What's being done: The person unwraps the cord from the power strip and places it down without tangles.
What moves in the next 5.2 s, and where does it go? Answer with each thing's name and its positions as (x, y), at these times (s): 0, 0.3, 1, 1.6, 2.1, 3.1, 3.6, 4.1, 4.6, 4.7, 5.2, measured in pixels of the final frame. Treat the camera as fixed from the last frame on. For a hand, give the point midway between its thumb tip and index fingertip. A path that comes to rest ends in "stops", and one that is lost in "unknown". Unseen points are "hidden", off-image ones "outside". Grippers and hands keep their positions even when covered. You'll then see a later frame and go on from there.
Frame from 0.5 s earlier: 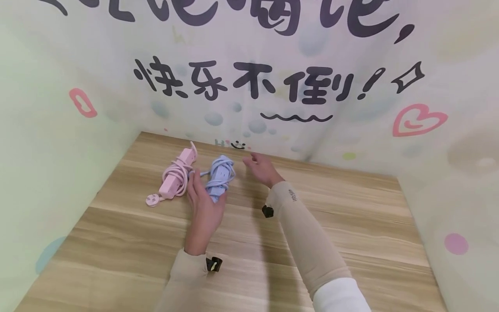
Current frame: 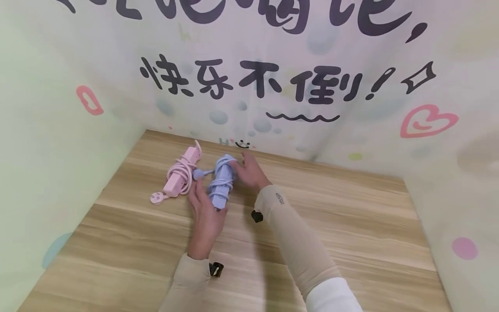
light blue power strip with cord: (222, 181) (220, 183) (219, 182) (220, 182) (235, 183) (269, 168) (274, 166) (278, 169) (278, 171) stops
left hand: (213, 193) (213, 198) (213, 199) (206, 200) (215, 198) (241, 176) (244, 169) stops
right hand: (236, 155) (230, 157) (229, 161) (235, 164) (249, 169) (281, 160) (289, 161) (300, 165) (300, 173) (300, 176) (298, 188)

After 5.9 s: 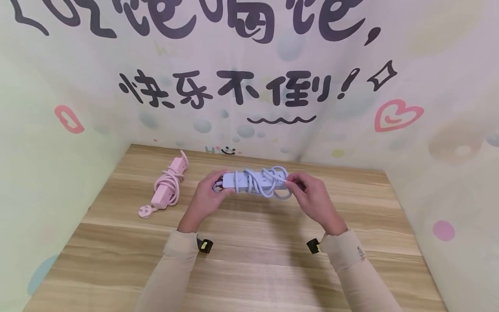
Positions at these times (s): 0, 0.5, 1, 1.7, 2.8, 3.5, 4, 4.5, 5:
light blue power strip with cord: (255, 180) (258, 185) (265, 195) (261, 191) (245, 182) stops
left hand: (232, 181) (234, 184) (242, 192) (237, 188) (221, 182) stops
right hand: (285, 183) (284, 174) (287, 161) (310, 157) (325, 174) (324, 177) (315, 175) (286, 183) (275, 187)

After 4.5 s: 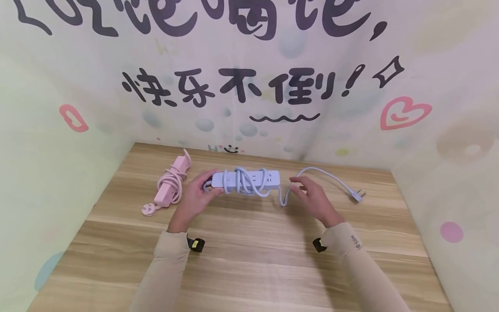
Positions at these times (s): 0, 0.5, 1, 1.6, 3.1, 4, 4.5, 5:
light blue power strip with cord: (246, 180) (246, 181) (245, 180) (243, 178) (255, 189) (252, 186) (246, 183) (240, 177)
left hand: (222, 180) (221, 181) (220, 180) (220, 180) (231, 187) (227, 185) (221, 183) (216, 179)
right hand: (289, 182) (277, 186) (279, 188) (281, 197) (293, 163) (293, 177) (292, 191) (293, 207)

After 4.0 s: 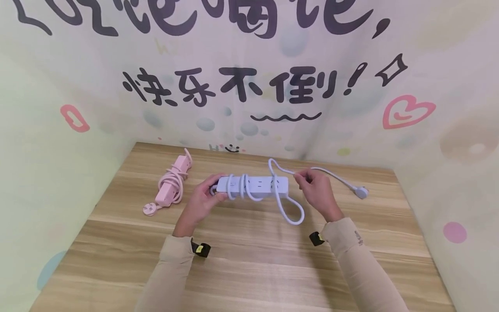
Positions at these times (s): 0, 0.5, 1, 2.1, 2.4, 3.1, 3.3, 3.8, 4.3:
light blue power strip with cord: (253, 185) (247, 182) (241, 176) (239, 176) (238, 177) (239, 176) (238, 176) (242, 178) (242, 178)
left hand: (227, 185) (222, 182) (217, 179) (215, 180) (214, 180) (214, 180) (213, 180) (217, 180) (218, 180)
right hand: (295, 176) (293, 191) (294, 207) (307, 205) (314, 197) (301, 202) (307, 188) (298, 178) (292, 189)

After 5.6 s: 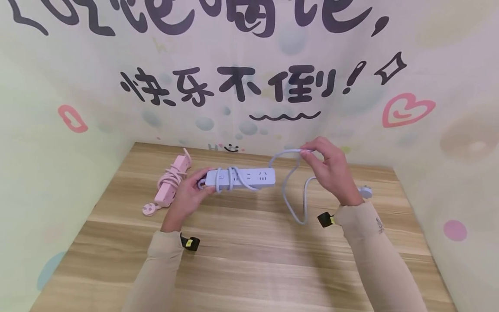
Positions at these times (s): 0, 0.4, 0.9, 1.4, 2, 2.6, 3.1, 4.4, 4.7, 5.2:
right hand: (299, 154) (304, 155) (307, 171) (304, 197) (294, 213) (298, 205) (306, 184) (316, 156) (321, 165) (319, 201)

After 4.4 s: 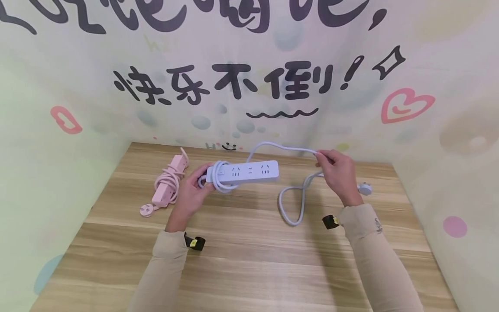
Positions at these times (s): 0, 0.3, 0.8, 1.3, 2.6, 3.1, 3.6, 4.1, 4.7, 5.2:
right hand: (314, 154) (319, 163) (318, 200) (312, 216) (261, 221) (258, 228) (265, 224) (275, 190) (293, 164) (292, 174)

